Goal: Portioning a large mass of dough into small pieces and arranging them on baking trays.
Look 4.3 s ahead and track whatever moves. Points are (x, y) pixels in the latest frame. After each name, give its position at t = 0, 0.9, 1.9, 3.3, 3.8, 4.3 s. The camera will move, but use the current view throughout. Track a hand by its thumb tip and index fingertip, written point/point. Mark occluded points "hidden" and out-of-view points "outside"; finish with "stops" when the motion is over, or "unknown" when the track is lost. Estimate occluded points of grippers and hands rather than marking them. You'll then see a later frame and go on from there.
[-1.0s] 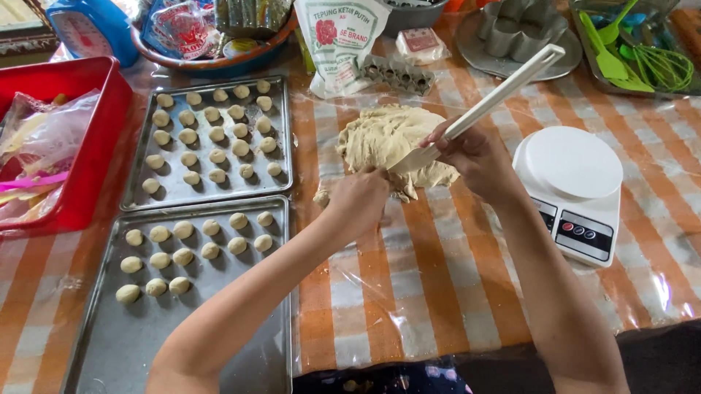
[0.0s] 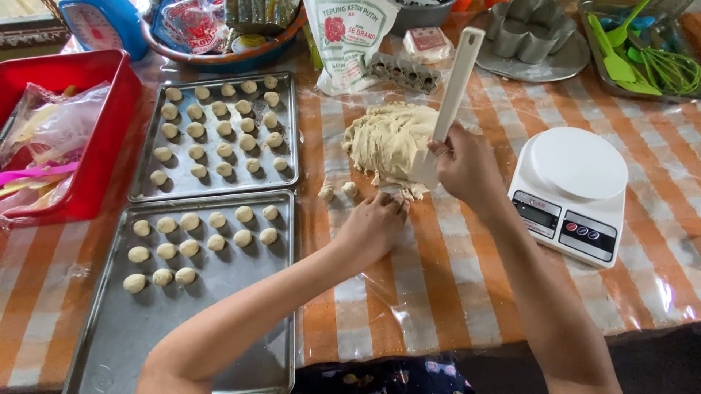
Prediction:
white plastic spatula: (449, 109) (528, 108) (486, 144) stops
small dough piece: hidden hidden (413, 170) hidden (576, 154) (578, 154)
left hand: (389, 224)/(393, 222) (410, 210)/(418, 200) (399, 176)/(416, 162) (429, 195)/(410, 166) (401, 224)/(393, 226) (387, 230)/(373, 237)
right hand: (431, 144)/(436, 145) (506, 132)/(522, 118) (408, 176)/(412, 156) (439, 154)/(434, 141) (601, 143)/(593, 141) (610, 147)/(590, 131)

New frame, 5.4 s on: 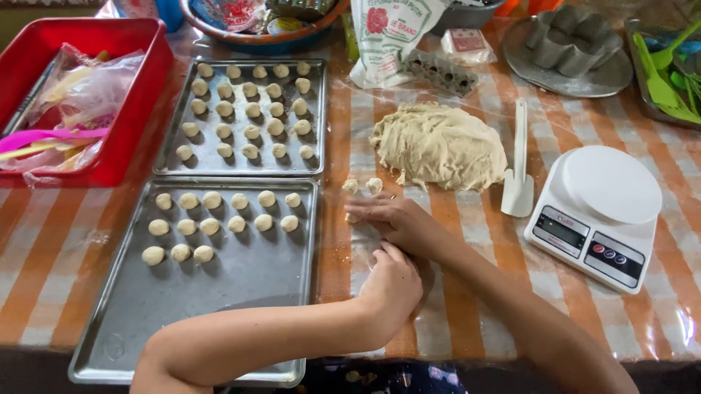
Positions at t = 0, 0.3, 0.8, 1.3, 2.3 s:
white plastic spatula: (520, 158) (520, 157) (561, 109) (523, 109) (509, 115)
left hand: (395, 291)/(405, 254) (400, 234)/(408, 232) (449, 186)/(459, 187) (442, 189)/(448, 194) (433, 218)/(445, 210)
right hand: (368, 214)/(351, 204) (513, 156)/(518, 143) (543, 135)/(555, 131) (483, 152)/(489, 136) (472, 158)/(474, 147)

